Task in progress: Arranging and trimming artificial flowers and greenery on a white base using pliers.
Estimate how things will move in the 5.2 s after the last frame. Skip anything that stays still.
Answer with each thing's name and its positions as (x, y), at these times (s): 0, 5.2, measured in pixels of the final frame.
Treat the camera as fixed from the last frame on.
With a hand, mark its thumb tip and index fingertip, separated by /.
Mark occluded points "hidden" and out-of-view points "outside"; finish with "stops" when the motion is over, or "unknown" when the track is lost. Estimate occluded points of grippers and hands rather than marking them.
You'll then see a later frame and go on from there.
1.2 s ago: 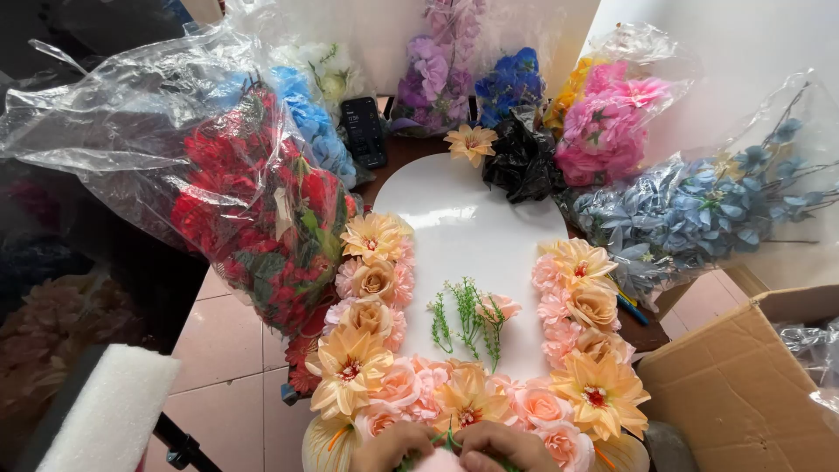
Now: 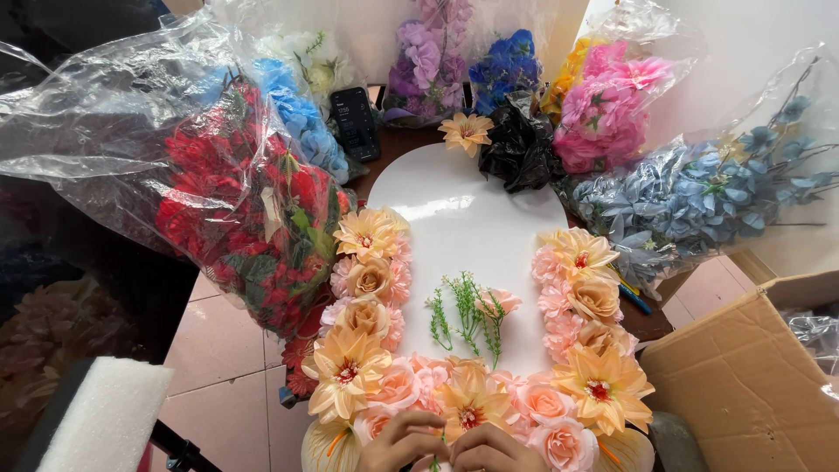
pink rose with green sprigs: (437, 463) (448, 219)
right hand: (456, 470)/outside (605, 458)/(574, 411)

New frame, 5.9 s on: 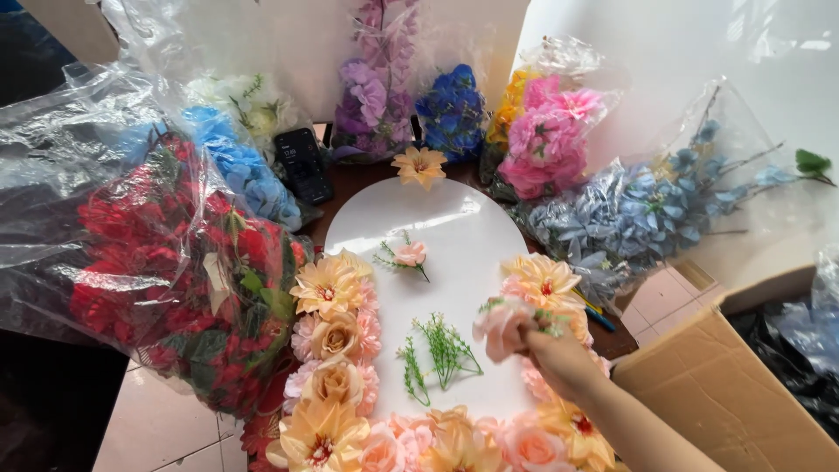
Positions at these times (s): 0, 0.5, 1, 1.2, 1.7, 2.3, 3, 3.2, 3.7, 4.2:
pink rose with green sprigs: (509, 326) (476, 188) (467, 180) (455, 174) (449, 170) (449, 169) stops
right hand: (515, 327)/(499, 318) (474, 196)/(476, 192) (462, 185)/(468, 177) (456, 181)/(463, 175) (447, 178)/(452, 180) (449, 179)/(455, 181) (439, 178)/(445, 179) (437, 179)/(443, 178) (467, 174)/(476, 173) (438, 182)/(442, 176)

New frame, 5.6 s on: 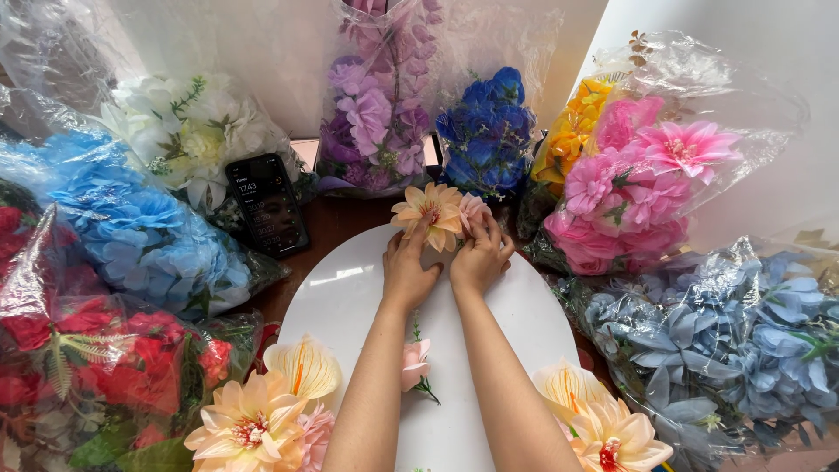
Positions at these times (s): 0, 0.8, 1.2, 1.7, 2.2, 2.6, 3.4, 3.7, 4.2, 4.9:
left hand: (442, 268)/(430, 215) (441, 268)/(418, 210) (440, 268)/(426, 216) (440, 268)/(425, 215) (439, 268)/(426, 216) (440, 268)/(415, 211) stops
right hand: (474, 237)/(467, 225) (464, 230)/(479, 218) (464, 232)/(472, 221) (459, 232)/(459, 226) (458, 234)/(461, 227) (464, 232)/(470, 225) (474, 232)/(470, 225) (467, 231)/(462, 223) (507, 236)/(527, 226) (469, 225)/(525, 221)

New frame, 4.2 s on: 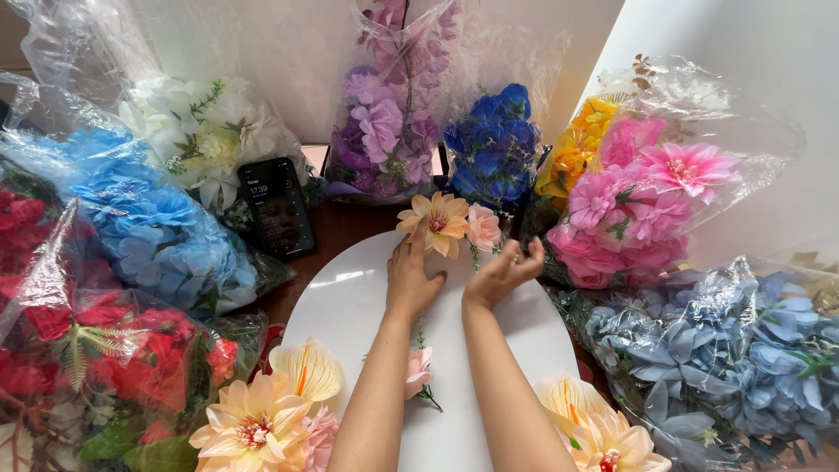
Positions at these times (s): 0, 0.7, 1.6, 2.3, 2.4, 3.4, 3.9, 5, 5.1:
pink rose with green sprigs: (482, 228) (486, 224) (502, 235) (494, 235) (494, 236) (481, 231) (487, 227) (482, 222) (482, 221)
right hand: (515, 247)/(534, 238) (477, 236)/(532, 234) (494, 243)/(501, 238) (489, 241)/(495, 241) (490, 241)/(495, 241) (483, 246)/(473, 244) (503, 240)/(520, 240) (478, 240)/(476, 228) (476, 242)/(474, 229)

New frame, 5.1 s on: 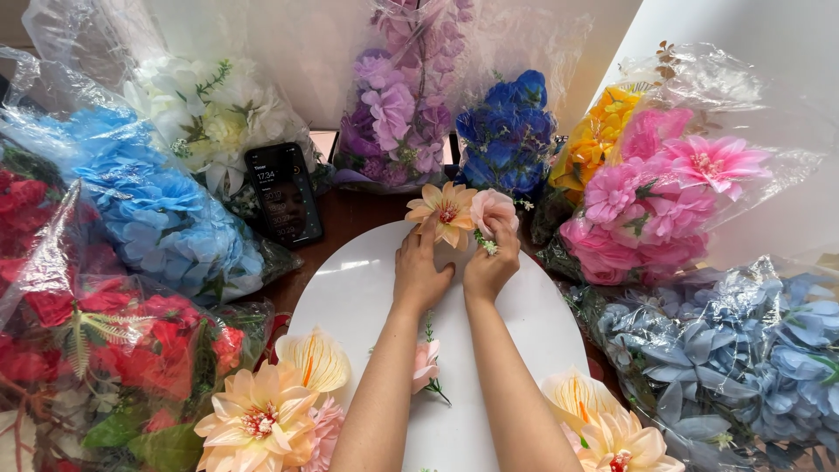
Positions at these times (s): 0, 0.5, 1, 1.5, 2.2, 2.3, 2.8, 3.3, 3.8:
left hand: (453, 268)/(437, 213) (453, 268)/(433, 211) (452, 268)/(439, 211) (453, 268)/(439, 211) (451, 267)/(434, 210) (450, 267)/(430, 208) (448, 260)/(412, 205) (444, 253)/(411, 201) (444, 257)/(449, 217)
right hand: (487, 234)/(485, 220) (485, 237)/(483, 225) (482, 237)/(477, 229) (482, 236)/(484, 222) (485, 243)/(499, 220) (490, 239)/(506, 220) (469, 224)/(465, 245) (477, 227)/(509, 202) (519, 226)/(527, 222)

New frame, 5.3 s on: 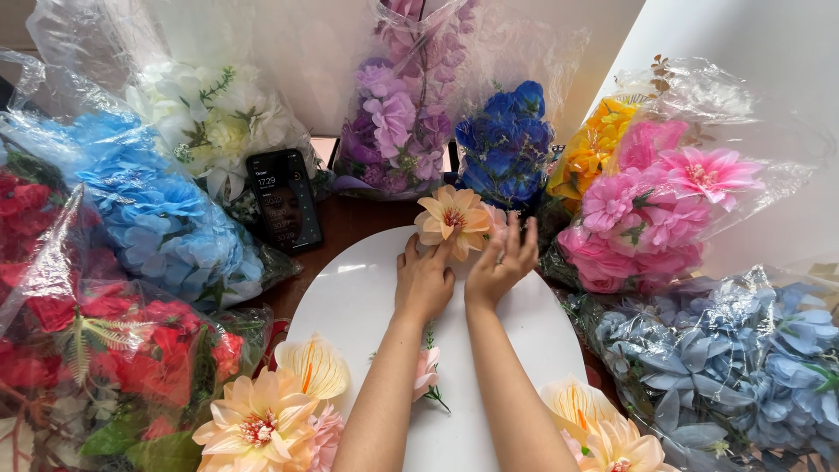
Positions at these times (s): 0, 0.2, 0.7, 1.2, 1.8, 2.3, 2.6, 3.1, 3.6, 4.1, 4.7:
pink rose with green sprigs: (426, 371) (426, 371) (426, 371) (426, 371) (426, 371) (414, 370) (382, 239) (398, 206) (407, 207) (410, 202) (411, 211)
left hand: (447, 271)/(456, 231) (448, 271)/(453, 227) (435, 267)/(418, 210) (426, 265)/(398, 211) (423, 256)/(399, 209) (398, 374)/(422, 372) (398, 268)/(390, 232) (408, 222)/(402, 210) (407, 217)/(403, 215) (415, 207)/(403, 208) (418, 209)/(413, 219)
right hand: (504, 233)/(515, 213) (484, 230)/(492, 214) (478, 229)/(496, 213) (445, 245)/(436, 250) (442, 253)/(435, 232) (445, 252)/(436, 225) (447, 250)/(434, 229) (446, 251)/(436, 233) stops

